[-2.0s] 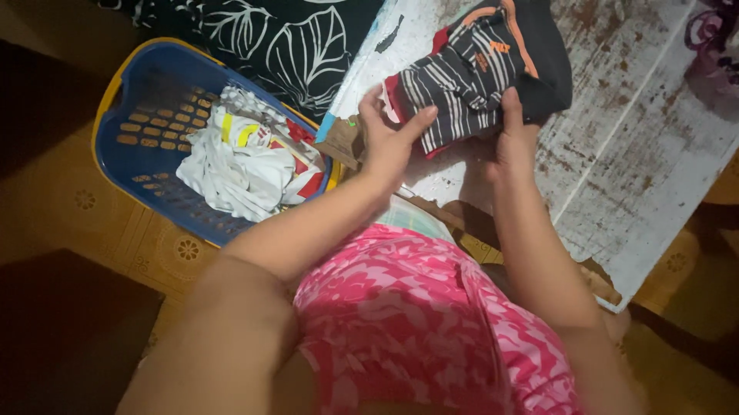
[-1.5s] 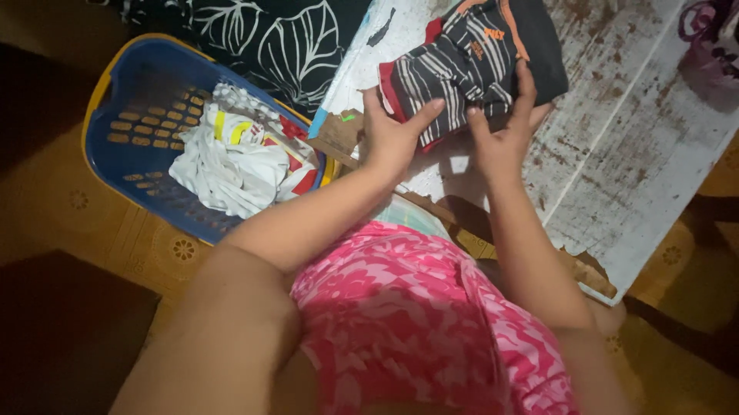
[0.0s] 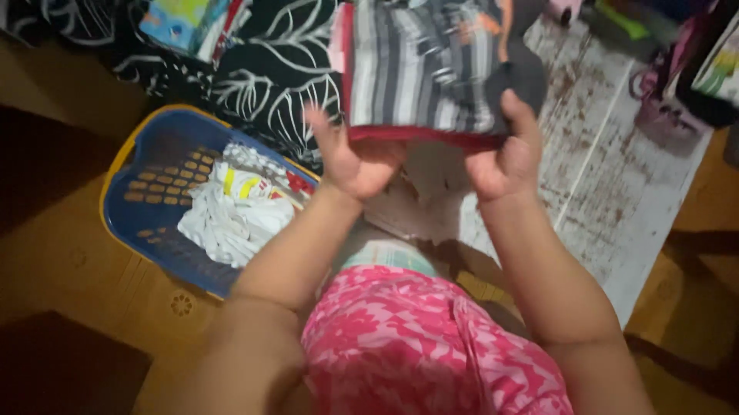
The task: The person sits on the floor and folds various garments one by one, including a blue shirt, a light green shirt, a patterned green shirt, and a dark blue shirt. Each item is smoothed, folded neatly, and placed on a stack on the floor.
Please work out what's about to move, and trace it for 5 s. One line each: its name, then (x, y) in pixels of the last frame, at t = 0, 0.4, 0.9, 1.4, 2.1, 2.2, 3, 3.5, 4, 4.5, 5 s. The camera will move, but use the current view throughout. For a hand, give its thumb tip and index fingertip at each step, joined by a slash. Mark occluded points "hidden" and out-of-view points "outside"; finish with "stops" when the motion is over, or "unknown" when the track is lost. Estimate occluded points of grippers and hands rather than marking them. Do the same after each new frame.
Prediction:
folded clothes with striped shirt on top: (436, 69) (339, 90) (215, 56) (188, 17) (180, 28) (180, 23) (183, 30) stops
folded clothes with mint green shirt on top: hidden (483, 131) (483, 131) (483, 131) (483, 131) (483, 131) (482, 137) (500, 131) (512, 134) (400, 103) (225, 56)
left hand: (330, 101)/(389, 70) (301, 131)/(319, 105) (226, 74)/(220, 61) (147, 10)/(141, 10) (164, 21)/(166, 42) (156, 33)/(160, 67) (415, 189)/(405, 171) (476, 184)/(445, 155) (485, 156)/(487, 135) (338, 131)/(361, 111) (219, 65)/(215, 47)
right hand: (508, 95)/(496, 72) (402, 80)/(398, 55) (350, 156)/(349, 111) (352, 170)/(351, 122) (354, 171)/(353, 123) (355, 173)/(355, 124) (501, 160)/(511, 140) (495, 164)/(512, 136) (575, 175)/(573, 150) (469, 100)/(477, 64) (380, 163)/(377, 107)

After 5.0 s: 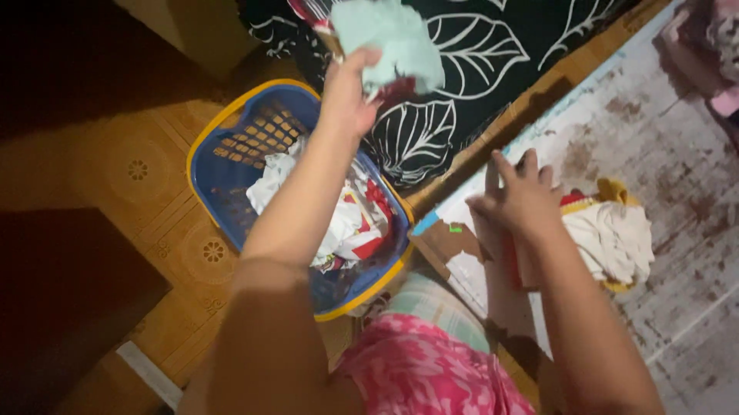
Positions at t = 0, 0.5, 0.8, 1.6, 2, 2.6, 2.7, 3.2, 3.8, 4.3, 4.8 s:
folded clothes with mint green shirt on top: (387, 46) hidden hidden outside stops
folded clothes with yellow-trimmed cream shirt on top: (600, 240) (600, 240) (600, 240) (600, 240) (600, 240) (600, 240) (600, 240) (600, 240) (548, 247) (543, 248) (533, 238)
left hand: (375, 51)/(377, 32) outside outside (467, 61)/(455, 38) (521, 222)/(530, 205) (539, 253)/(544, 231) (537, 253)/(542, 232) (536, 252)/(541, 230) (536, 271)/(543, 236) (538, 270)/(545, 236) (537, 266)/(537, 229)
right hand: (473, 203)/(496, 149) (464, 202)/(492, 145) (463, 200)/(491, 143) (513, 187)/(532, 152) (579, 243)/(622, 220) (678, 216)/outside (726, 208)/outside outside (640, 252)/(661, 190) (576, 266)/(601, 211) (574, 254)/(632, 213)

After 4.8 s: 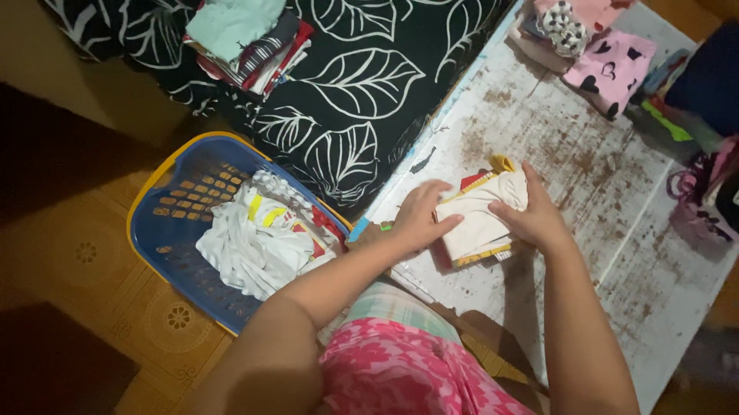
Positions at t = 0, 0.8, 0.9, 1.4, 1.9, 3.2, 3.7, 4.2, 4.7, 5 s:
folded clothes with yellow-trimmed cream shirt on top: (479, 217) (457, 194) (459, 196) (483, 194) (467, 177) (243, 40) (260, 39) (257, 26) outside outside
left hand: (462, 224)/(455, 194) (440, 209)/(434, 195) (438, 211)/(431, 195) (471, 221)/(468, 199) (455, 209)/(444, 184) (222, 16)/(211, 13) (231, 23)/(203, 22) outside (378, 32)/outside (519, 163)/(514, 126)
right hand: (493, 208)/(527, 163) (491, 185)/(514, 157) (501, 183)/(531, 158) (514, 203)/(544, 206) (493, 191)/(517, 176) (426, 199)/(443, 166) (425, 196)/(442, 161) (428, 194)/(445, 159) (423, 191)/(440, 155) (511, 168)/(517, 153)

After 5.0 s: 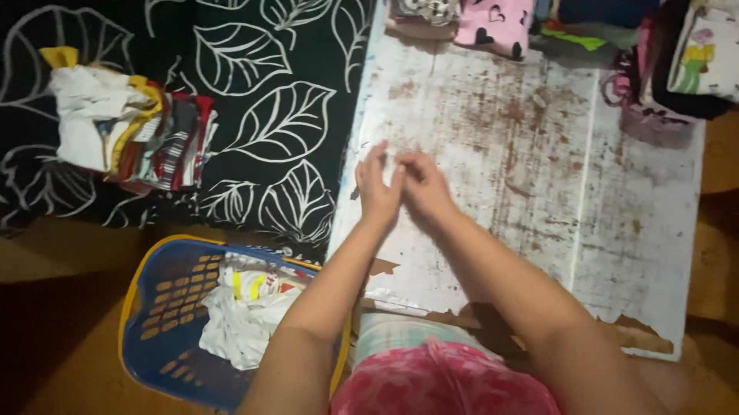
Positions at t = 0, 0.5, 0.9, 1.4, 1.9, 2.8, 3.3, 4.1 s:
folded clothes with navy garment on top: (589, 17) (589, 17) (589, 17) (589, 17) (602, 28) (478, 176) (352, 220) (289, 220)
left hand: (400, 170)/(379, 141) (448, 175)/(427, 144) (447, 179)/(426, 146) (449, 184)/(427, 150) (449, 185)/(427, 150) (417, 198)/(398, 184) (324, 246)/(326, 231) (273, 277)/(307, 241)
right hand: (398, 176)/(396, 161) (475, 106)/(480, 95) (581, 54)/(593, 56) (649, 17)/(614, 44) (647, 15)/(647, 18) (504, 203)/(488, 185) (391, 234)/(379, 222) (323, 241)/(318, 205)

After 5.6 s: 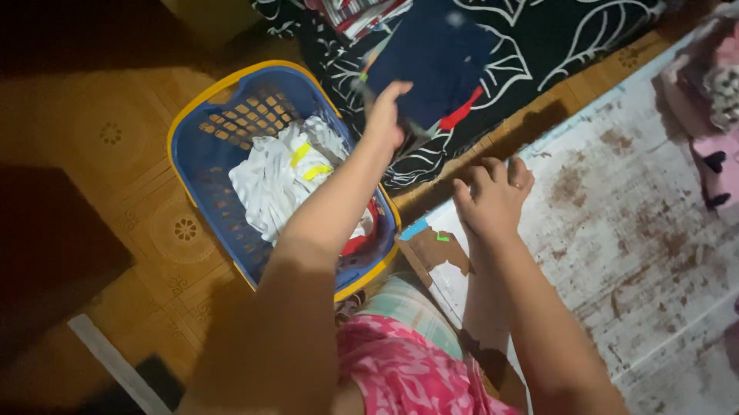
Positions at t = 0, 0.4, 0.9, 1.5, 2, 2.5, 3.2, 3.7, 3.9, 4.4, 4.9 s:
folded clothes with navy garment on top: (427, 67) (414, 34) (411, 29) (397, 61) stops
crumpled white garment: (271, 187) (271, 187) (271, 187) (271, 187) (271, 187) (271, 187) (271, 187) (281, 219) (289, 205) (354, 254) (299, 249)
left hand: (405, 83)/(395, 73) (393, 38)/(383, 37) (452, 49)/(451, 5) (413, 61)/(434, 33) (424, 91)/(443, 48) (395, 189)/(385, 148) (315, 214)/(274, 203) (286, 209)/(283, 206) (275, 188)/(278, 188) (329, 260)/(342, 220) (235, 200)/(219, 179)
right hand: (455, 186)/(466, 172) (460, 183)/(470, 173) (458, 181)/(468, 173) (455, 180)/(468, 169) (454, 185)/(466, 176) (450, 197)/(463, 181) (344, 266)/(326, 230) (350, 263)/(334, 231) (354, 262)/(335, 228) (360, 242)/(356, 206) (400, 196)/(395, 187)

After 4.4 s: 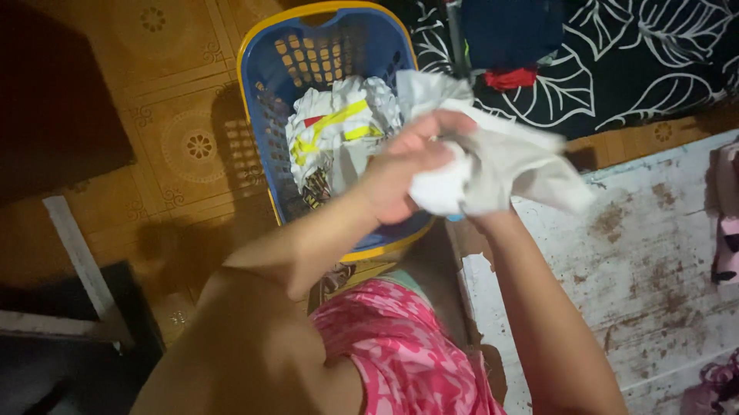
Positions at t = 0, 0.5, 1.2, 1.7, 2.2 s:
crumpled white garment: (491, 161) (436, 137) (448, 168) (400, 151) (356, 153)
left hand: (453, 161)/(474, 130) (379, 64)/(371, 36) (445, 177)/(472, 83) (353, 111)/(358, 96) (293, 117)/(294, 105)
right hand: (425, 176)/(435, 140) (498, 141)/(494, 131) (497, 150)/(478, 150) (476, 170)/(475, 169) (653, 112)/(700, 68)

